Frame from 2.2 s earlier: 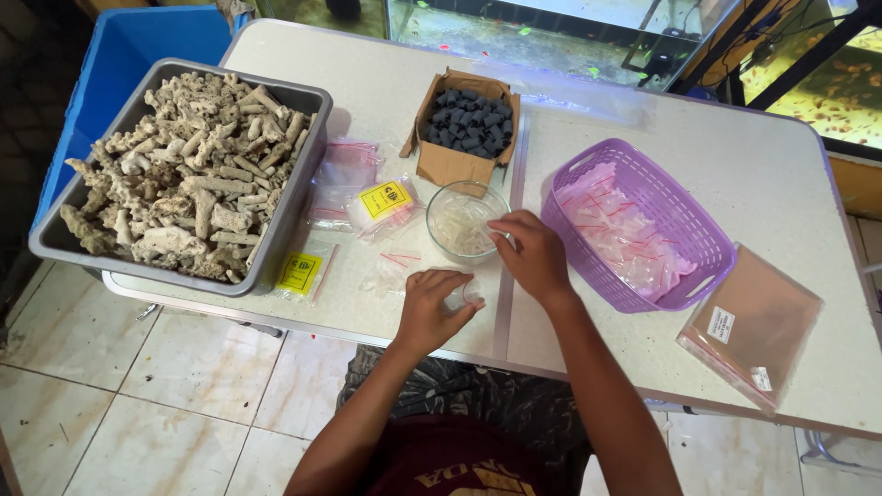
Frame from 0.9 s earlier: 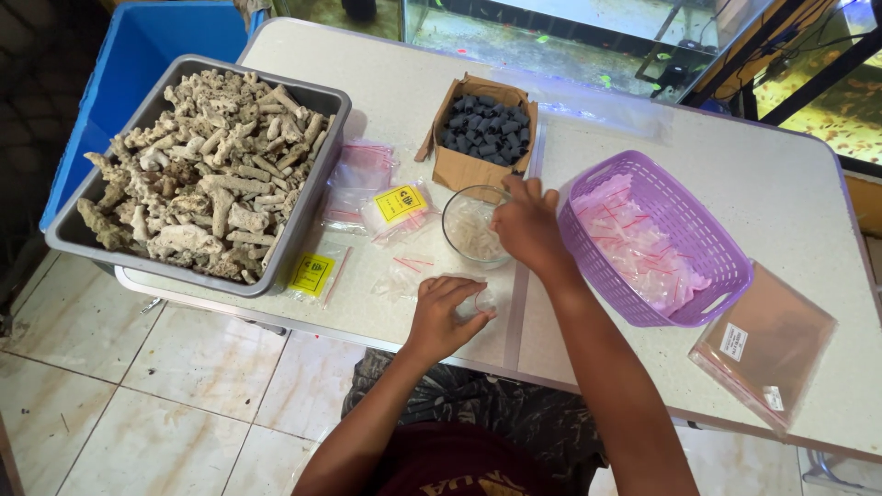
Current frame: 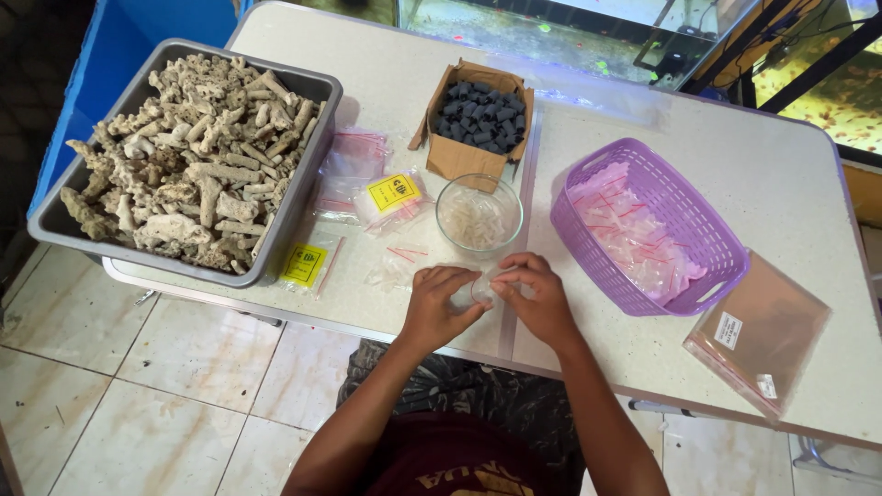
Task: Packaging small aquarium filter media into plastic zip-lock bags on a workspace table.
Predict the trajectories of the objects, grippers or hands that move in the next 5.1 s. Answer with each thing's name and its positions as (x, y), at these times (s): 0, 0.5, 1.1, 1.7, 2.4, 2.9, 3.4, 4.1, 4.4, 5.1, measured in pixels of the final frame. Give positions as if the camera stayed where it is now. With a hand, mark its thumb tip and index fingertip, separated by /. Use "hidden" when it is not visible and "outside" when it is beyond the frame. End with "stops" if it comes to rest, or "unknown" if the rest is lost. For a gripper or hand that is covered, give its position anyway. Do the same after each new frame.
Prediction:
right hand: (493, 284)/(493, 284) (491, 291)/(488, 291) (488, 299)/(484, 309) (499, 293)/(497, 297) (481, 302)/(477, 299) (496, 229)/(496, 229) (489, 245)/(489, 242) (491, 241)/(490, 244) (489, 242)/(490, 243) (502, 236)/(503, 241)

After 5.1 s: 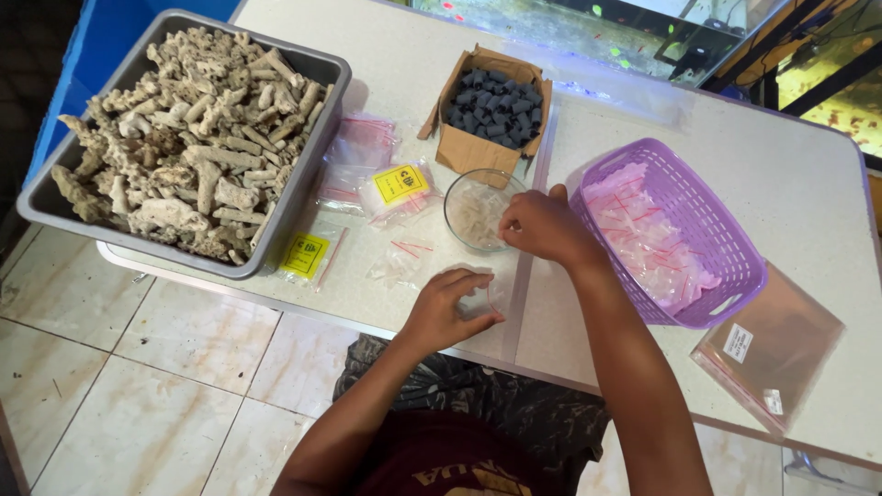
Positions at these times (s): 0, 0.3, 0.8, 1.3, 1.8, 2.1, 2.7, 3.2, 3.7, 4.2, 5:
right hand: (506, 234)/(507, 239) (493, 231)/(492, 230) (492, 243)/(488, 244) (494, 221)/(491, 227) (465, 232)/(458, 220) (472, 218)/(470, 223) (478, 215)/(475, 215) (469, 233)/(462, 218) (482, 220)/(472, 209) (485, 218)/(477, 209) (476, 228)/(473, 229)

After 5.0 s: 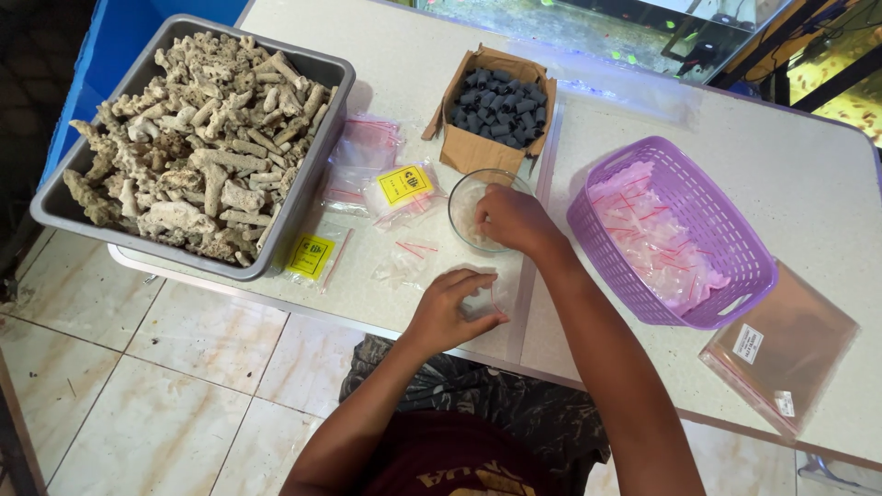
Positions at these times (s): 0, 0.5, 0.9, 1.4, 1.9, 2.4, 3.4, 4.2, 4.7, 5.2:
left hand: (504, 317)/(500, 275) (499, 315)/(493, 275) (498, 316)/(493, 278) (497, 324)/(499, 277) (486, 304)/(488, 270) (491, 307)/(492, 280) (491, 316)/(490, 290) (490, 313)/(490, 298) (493, 315)/(493, 298) (491, 324)/(493, 295)
right hand: (482, 229)/(479, 229) (511, 268)/(518, 255) (502, 300)/(500, 296) (500, 303)/(497, 299) (510, 300)/(517, 281) (499, 307)/(502, 299) (492, 312)/(494, 308) (495, 307)/(494, 299) (492, 309)/(498, 286) (496, 301)/(494, 299)

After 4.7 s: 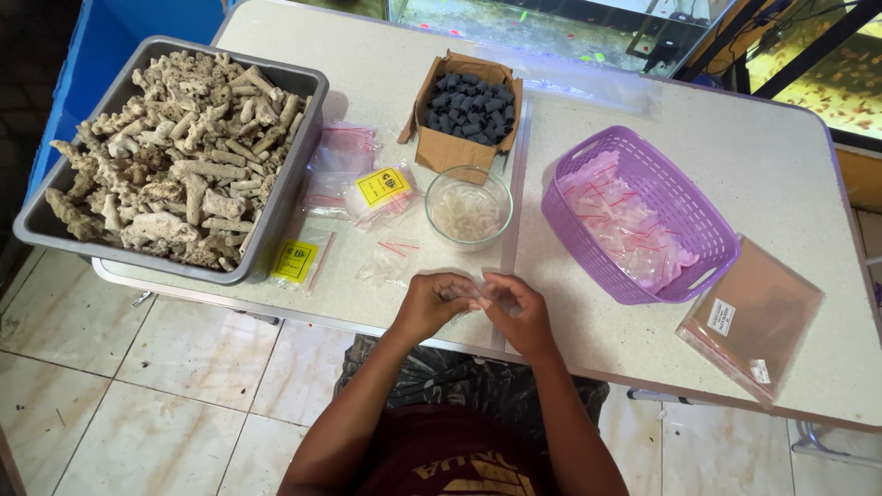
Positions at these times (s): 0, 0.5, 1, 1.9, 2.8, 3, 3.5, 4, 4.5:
small clear zip-lock bag with red seal: (463, 295) (466, 297) (466, 296) (371, 268) hidden hidden hidden (369, 269) (369, 269)
small clear zip-lock bag with red seal: hidden hidden hidden hidden hidden hidden (413, 255) (472, 286) (481, 293)
left hand: (480, 307)/(479, 290) (479, 315)/(479, 288) (480, 317)/(481, 290) (376, 253)/(376, 247) (387, 244)/(383, 233) (385, 227)/(387, 212) (419, 256)/(425, 254) (471, 281)/(482, 276) (479, 292)/(470, 274)
right hand: (479, 301)/(483, 278) (482, 292)/(480, 290) (483, 289)/(482, 290) (494, 283)/(491, 278) (492, 284)/(488, 280) (492, 284)/(489, 281) (489, 285)/(489, 274) (489, 293)/(486, 282) (482, 297)/(487, 291)

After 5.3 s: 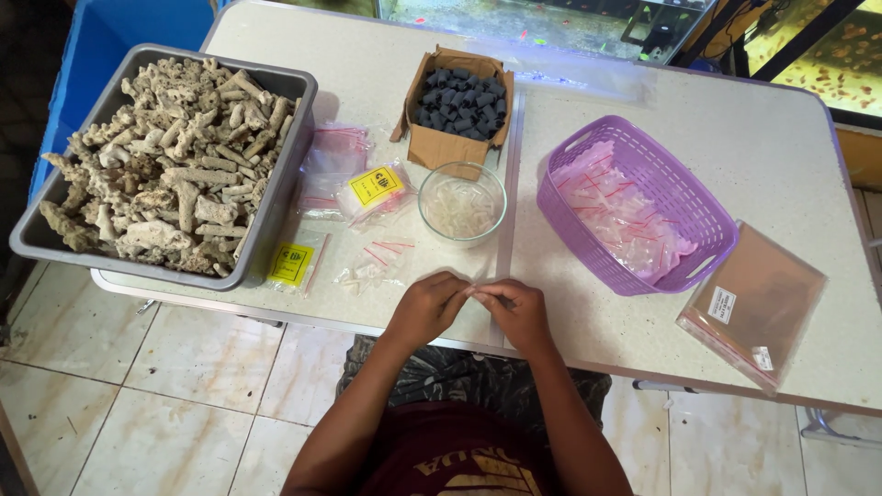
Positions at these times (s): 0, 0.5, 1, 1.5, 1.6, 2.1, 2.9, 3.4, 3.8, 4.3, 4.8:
left hand: (472, 289)/(477, 290) (471, 292)/(468, 294) (485, 316)/(483, 279) (487, 320)/(483, 287) (485, 319)/(481, 286) (485, 323)/(479, 286) (482, 313)/(479, 285) (481, 298)/(469, 268) (484, 300)/(470, 271) (481, 299)/(467, 267) (482, 307)/(470, 269)
right hand: (476, 291)/(474, 287) (487, 290)/(487, 288) (482, 300)/(482, 299) (483, 305)/(482, 307) (482, 303)/(483, 305) (480, 303)/(483, 310) (470, 309)/(467, 316) (476, 224)/(475, 214) (433, 199)/(432, 196) (445, 197)/(448, 194) (506, 281)/(504, 279)

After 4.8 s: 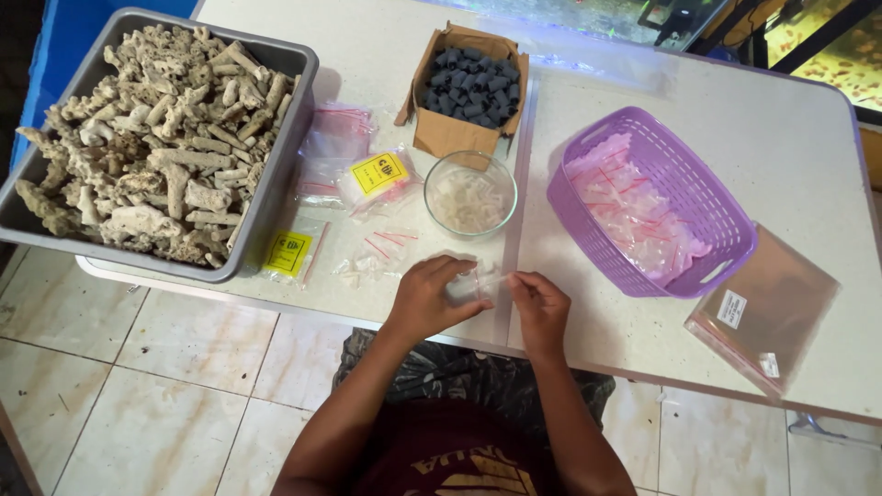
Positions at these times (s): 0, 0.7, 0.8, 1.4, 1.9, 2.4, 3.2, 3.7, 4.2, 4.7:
right hand: (512, 278)/(510, 275) (489, 291)/(483, 286) (489, 291)/(481, 286) (470, 310)/(464, 301) (477, 298)/(471, 309) (505, 261)/(499, 256) (507, 191)/(511, 189) (497, 199)/(500, 199) (493, 271)/(497, 264) (479, 283)/(472, 282)

